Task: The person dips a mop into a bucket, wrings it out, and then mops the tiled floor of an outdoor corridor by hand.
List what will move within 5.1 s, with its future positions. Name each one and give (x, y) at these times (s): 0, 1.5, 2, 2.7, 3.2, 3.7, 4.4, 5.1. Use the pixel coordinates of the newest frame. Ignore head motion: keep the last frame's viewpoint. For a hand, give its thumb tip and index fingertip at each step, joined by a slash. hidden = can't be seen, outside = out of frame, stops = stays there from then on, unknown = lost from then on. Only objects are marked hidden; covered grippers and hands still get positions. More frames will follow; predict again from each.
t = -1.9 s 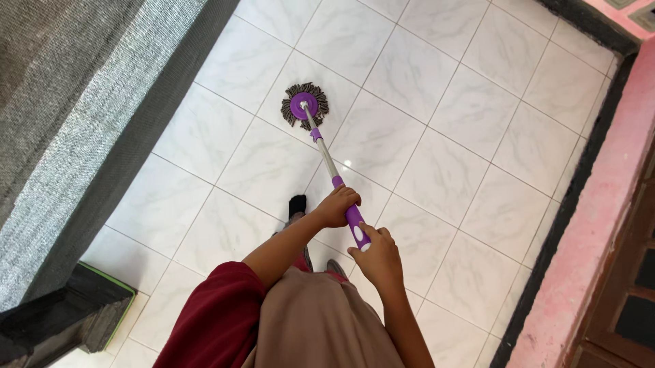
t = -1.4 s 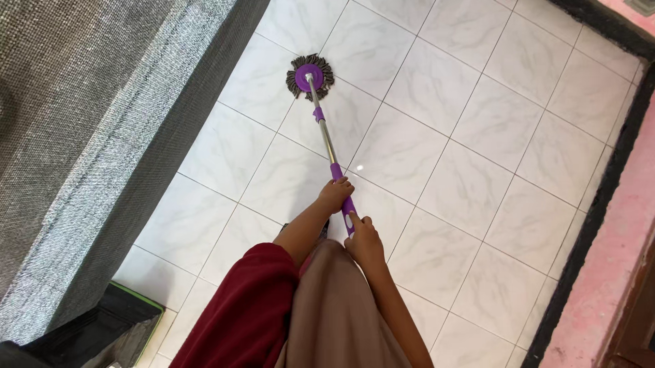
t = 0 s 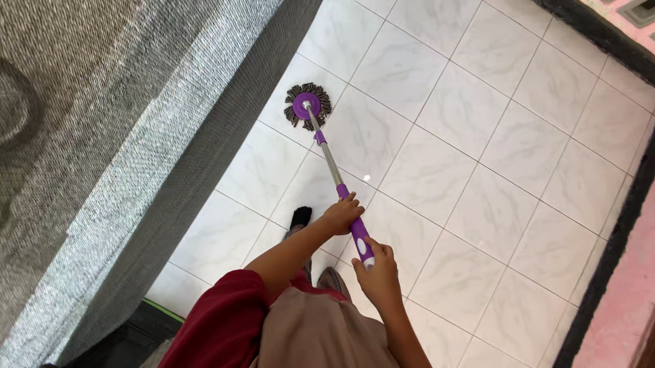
purple spin mop: (331, 163) outside (400, 315) outside outside outside outside outside
left hand: (351, 226)/(359, 214) outside (342, 356)/(349, 359) outside outside outside outside outside
right hand: (354, 262)/(366, 242) outside outside outside outside outside outside outside

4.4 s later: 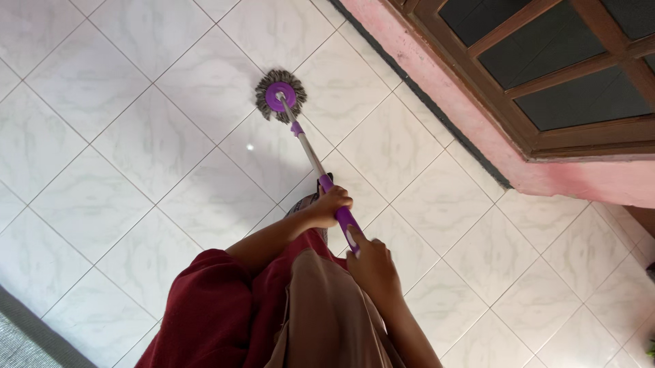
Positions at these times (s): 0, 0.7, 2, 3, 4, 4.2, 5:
purple spin mop: (310, 153) (381, 121) (367, 91) (337, 228) (486, 227) (474, 274) outside
left hand: (338, 218)/(347, 212) (417, 188)/(430, 187) (426, 110)/(431, 94) (389, 228)/(388, 217) (517, 247)/(529, 238) (526, 271)/(534, 259) (406, 345)/(400, 338)
right hand: (349, 255)/(352, 227) (455, 210)/(459, 185) (496, 120)/(459, 93) (444, 260)/(424, 240) (589, 322)/(579, 281) (616, 356)/(590, 308) outside

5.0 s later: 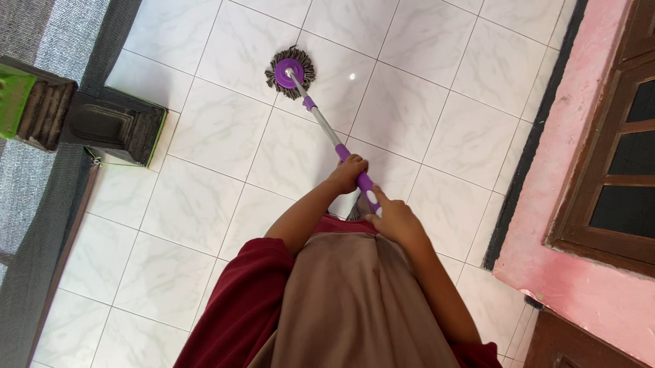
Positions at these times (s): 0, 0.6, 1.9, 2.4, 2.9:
purple spin mop: (325, 127) (391, 92) outside outside outside
left hand: (359, 183)/(366, 170) (407, 161)/(412, 151) (365, 62)/(366, 49) (326, 32)/(331, 20) (328, 17)/(340, 3)
right hand: (369, 221)/(376, 184) (396, 171)/(418, 150) (363, 39)/(375, 22) (315, 12)/outside outside

